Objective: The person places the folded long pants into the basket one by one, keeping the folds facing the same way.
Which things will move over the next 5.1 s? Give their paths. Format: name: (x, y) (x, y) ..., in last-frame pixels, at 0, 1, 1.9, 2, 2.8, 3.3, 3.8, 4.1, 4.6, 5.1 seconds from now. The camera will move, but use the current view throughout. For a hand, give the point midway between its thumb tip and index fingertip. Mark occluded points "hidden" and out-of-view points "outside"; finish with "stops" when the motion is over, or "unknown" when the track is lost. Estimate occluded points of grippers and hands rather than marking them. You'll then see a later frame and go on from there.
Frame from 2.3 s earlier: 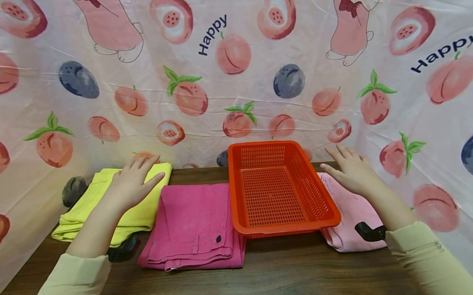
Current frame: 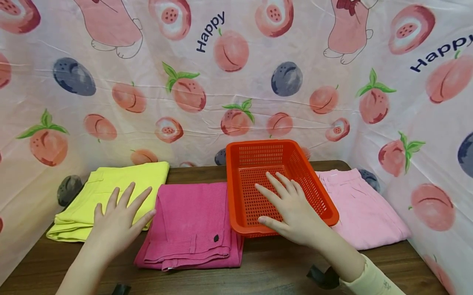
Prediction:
left hand: (148, 199) (152, 214) (153, 218) (153, 218) (154, 221) stops
right hand: (247, 201) (214, 233) (200, 259) (200, 258) (207, 252) (209, 251) (209, 249) (206, 245) (198, 246) (196, 244)

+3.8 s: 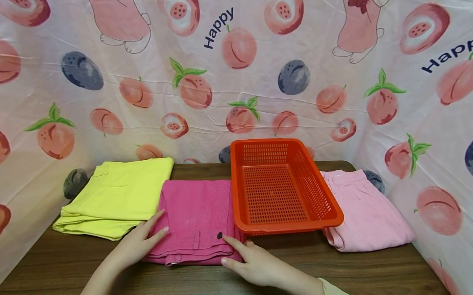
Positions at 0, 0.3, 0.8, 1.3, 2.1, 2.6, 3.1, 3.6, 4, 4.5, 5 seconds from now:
folded magenta pants: (197, 221) (197, 221) (194, 222) (194, 223) (193, 223) (190, 222) (180, 217) (174, 210) (172, 204) (174, 190) (186, 181)
left hand: (159, 218) (161, 219) (162, 221) (160, 220) (160, 223) (155, 219) (144, 213) (136, 208) (134, 202) (135, 191) (146, 183)
right hand: (213, 247) (210, 244) (203, 244) (200, 242) (203, 244) (201, 244) (191, 236) (192, 228) (192, 222) (197, 209) (210, 200)

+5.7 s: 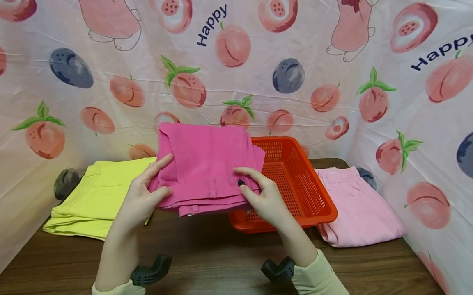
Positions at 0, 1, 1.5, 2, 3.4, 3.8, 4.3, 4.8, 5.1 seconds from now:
folded magenta pants: (205, 167) (235, 162) (253, 162) (264, 165) (274, 176) (272, 180) (272, 185) stops
left hand: (166, 171) (196, 167) (216, 167) (229, 171) (242, 178) (246, 181) (249, 187) (249, 193) (247, 195)
right hand: (229, 178) (256, 169) (275, 169) (286, 172) (291, 181) (287, 185) (285, 189) (283, 196) (283, 200)

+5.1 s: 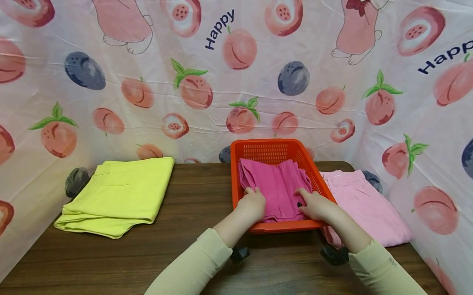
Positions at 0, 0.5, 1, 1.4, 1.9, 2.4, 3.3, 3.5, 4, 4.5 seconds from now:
left hand: (251, 195) (251, 206) (251, 207) (251, 197) (256, 190) (255, 193) (254, 176) (254, 177) (251, 180) (250, 180)
right hand: (287, 202) (287, 204) (286, 202) (288, 195) (285, 188) (281, 183) (267, 172) (264, 175) (270, 180) (272, 180)

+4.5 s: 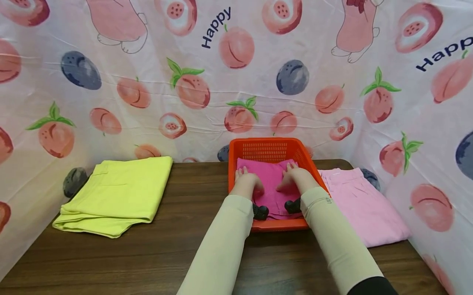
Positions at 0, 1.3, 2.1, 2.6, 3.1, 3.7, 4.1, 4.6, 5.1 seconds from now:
left hand: (248, 181) (254, 192) (248, 205) (250, 210) (246, 207) (243, 202) (246, 206) (257, 201) (267, 192)
right hand: (271, 180) (276, 186) (282, 208) (286, 211) (286, 210) (287, 210) (286, 209) (284, 202) (290, 195)

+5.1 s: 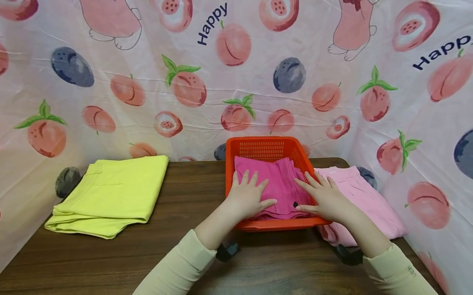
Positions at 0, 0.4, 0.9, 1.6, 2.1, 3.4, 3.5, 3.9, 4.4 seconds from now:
right hand: (287, 194) (294, 193) (302, 192) (314, 190) (334, 184) (360, 193) (360, 194) (364, 196) (368, 199)

